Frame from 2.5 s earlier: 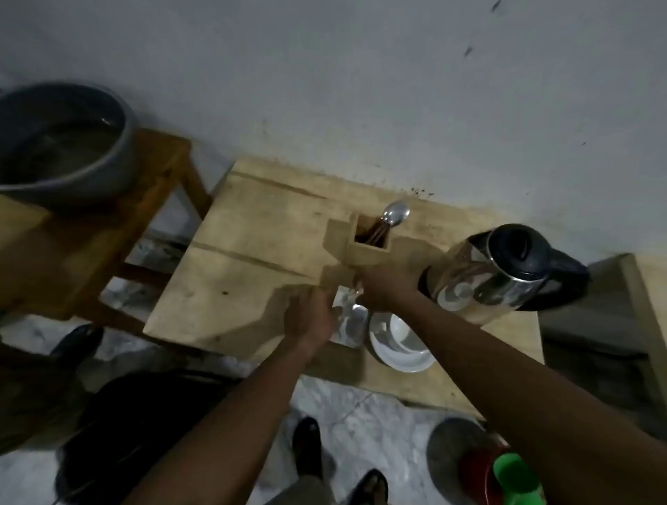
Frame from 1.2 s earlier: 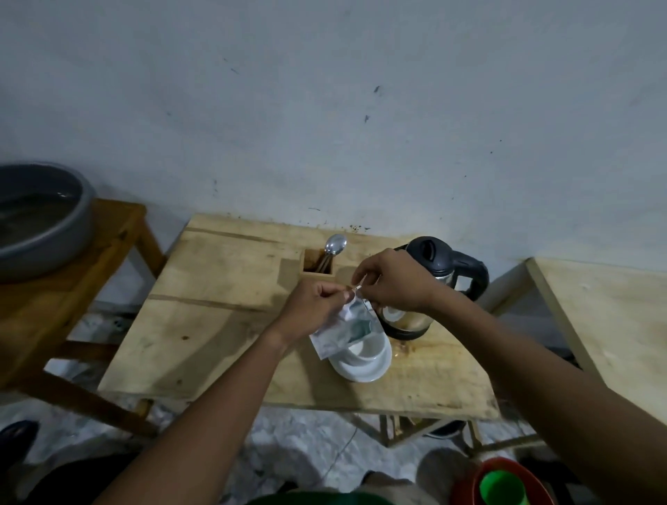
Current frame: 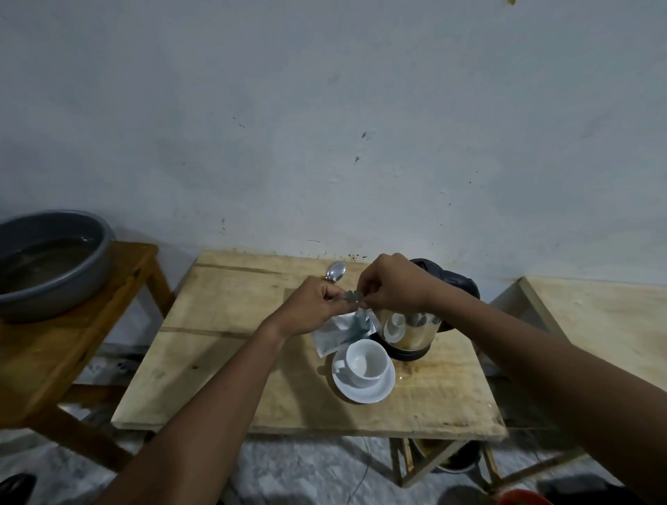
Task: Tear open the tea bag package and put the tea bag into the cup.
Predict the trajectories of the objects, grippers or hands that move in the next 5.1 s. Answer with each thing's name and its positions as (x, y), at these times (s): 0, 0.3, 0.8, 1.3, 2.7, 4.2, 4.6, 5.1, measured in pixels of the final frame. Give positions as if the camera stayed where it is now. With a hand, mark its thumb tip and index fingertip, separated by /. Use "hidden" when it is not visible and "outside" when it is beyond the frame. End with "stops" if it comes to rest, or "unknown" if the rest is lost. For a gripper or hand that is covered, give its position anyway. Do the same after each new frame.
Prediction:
silver foil sachet: (343, 329) (337, 320) (328, 319) (319, 326) (392, 370) (364, 351) (365, 350) (371, 352)
small foil sachet corner: hidden hidden hidden hidden (447, 391) (425, 373) stops
left hand: (356, 303)/(352, 311) (345, 292)/(350, 294) (341, 293)/(345, 295) (333, 307)/(339, 303) (386, 352)/(391, 352) (342, 369)/(349, 363) (345, 364)/(347, 360) (343, 361)/(346, 366)
right hand: (363, 300)/(360, 299) (358, 288)/(352, 288) (350, 296)/(351, 290) (344, 302)/(346, 303) (428, 394)/(437, 371) (371, 343)/(378, 354) (381, 350)/(381, 352) (374, 352)/(379, 357)

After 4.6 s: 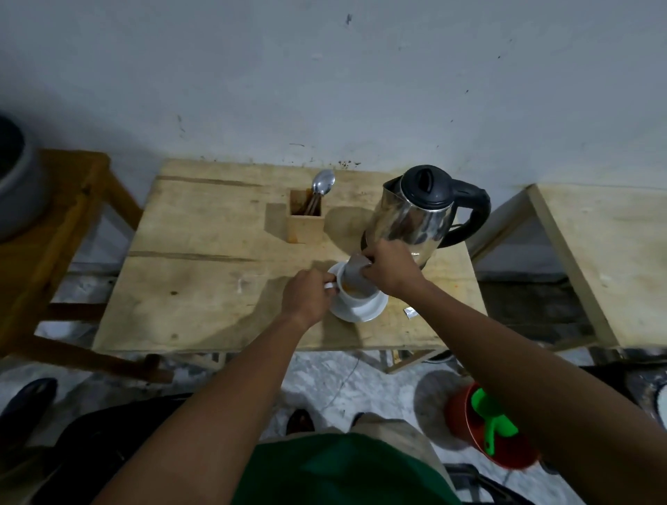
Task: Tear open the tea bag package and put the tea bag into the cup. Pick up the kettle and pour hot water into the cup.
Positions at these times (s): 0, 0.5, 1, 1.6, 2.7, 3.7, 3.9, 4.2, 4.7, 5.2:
silver foil sachet: (357, 274) (364, 274) (368, 281) (418, 299) (416, 309) stops
steel electric kettle with black handle: (414, 216) (414, 216) (414, 216) (414, 216) (419, 223) (438, 232) (451, 250) (462, 268) (472, 273) (478, 274)
right hand: (374, 272)/(375, 275) (367, 274)/(372, 279) (369, 277)/(388, 292) (416, 301)/(431, 302) (463, 190)/(462, 186) (467, 184)/(487, 207) (461, 202)/(500, 219) (447, 226)/(510, 221) (440, 233)/(499, 233) (441, 234)/(503, 231)

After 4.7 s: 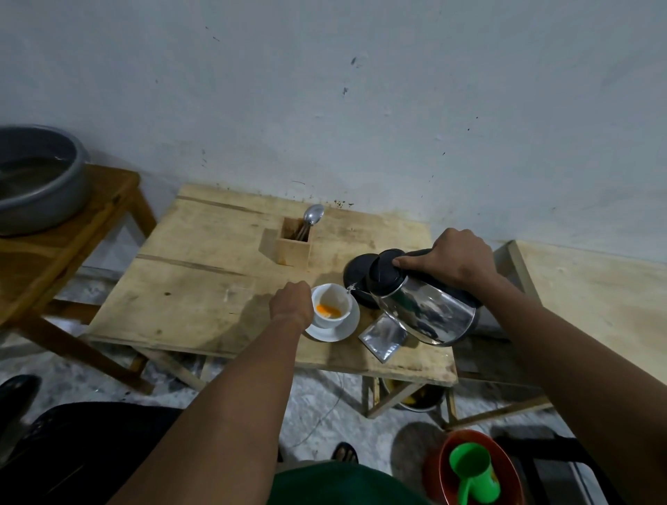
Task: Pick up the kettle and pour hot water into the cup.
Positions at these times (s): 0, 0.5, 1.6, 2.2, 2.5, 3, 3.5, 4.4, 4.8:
steel electric kettle with black handle: (421, 299) (425, 300) (431, 295) (423, 293) (422, 292) (418, 289) (398, 255) (378, 256) (379, 257)
left hand: (305, 302)/(304, 298) (304, 300)/(303, 297) (306, 302)/(304, 300) (302, 301)/(302, 298) (303, 300)/(303, 296) (304, 296)/(304, 293) (310, 293)/(307, 284) stops
right hand: (393, 260)/(445, 266) (394, 260)/(447, 264) (393, 257)/(444, 258) (386, 259)/(435, 259) (385, 257)/(433, 258) (391, 255)/(443, 257) (423, 212)/(456, 244) (411, 216)/(418, 244) (412, 218)/(417, 243)

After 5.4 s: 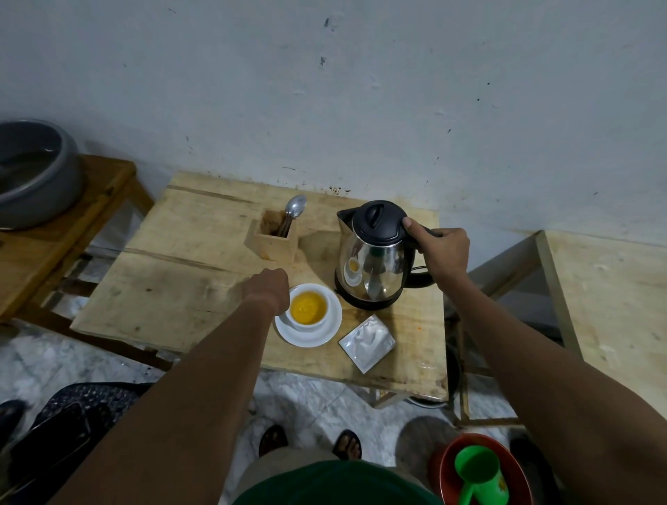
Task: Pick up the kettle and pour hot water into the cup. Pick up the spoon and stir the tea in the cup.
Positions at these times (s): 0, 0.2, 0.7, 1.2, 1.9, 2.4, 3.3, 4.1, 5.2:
metal spoon: hidden hidden hidden hidden (284, 216) (283, 209) (318, 306) (325, 315) (323, 306)
left hand: (282, 296)/(280, 287) (283, 297)/(280, 285) (283, 298)/(280, 286) (292, 307)/(295, 302) (282, 307)/(283, 303) stops
right hand: (406, 217)/(420, 250) (401, 216)/(416, 249) (401, 217)/(410, 240) (314, 248)/(315, 246) (297, 216)/(300, 220) (295, 208)/(286, 212) (326, 310)/(324, 298) (338, 314)/(331, 307) (337, 318)/(332, 308)

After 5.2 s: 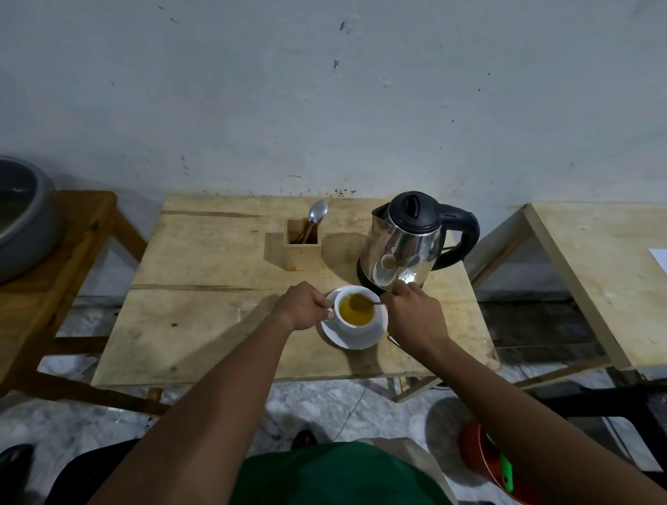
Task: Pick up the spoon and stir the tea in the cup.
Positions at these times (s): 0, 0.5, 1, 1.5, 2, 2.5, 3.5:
metal spoon: (377, 303) (380, 311) (380, 310) (389, 314) (386, 323) (395, 333) (418, 343)
right hand: (395, 312)/(386, 304) (395, 310)/(380, 301) (389, 312)/(376, 303) (406, 321)/(397, 313) (406, 335)/(394, 328) (406, 345)/(394, 342) (427, 324)/(428, 325)

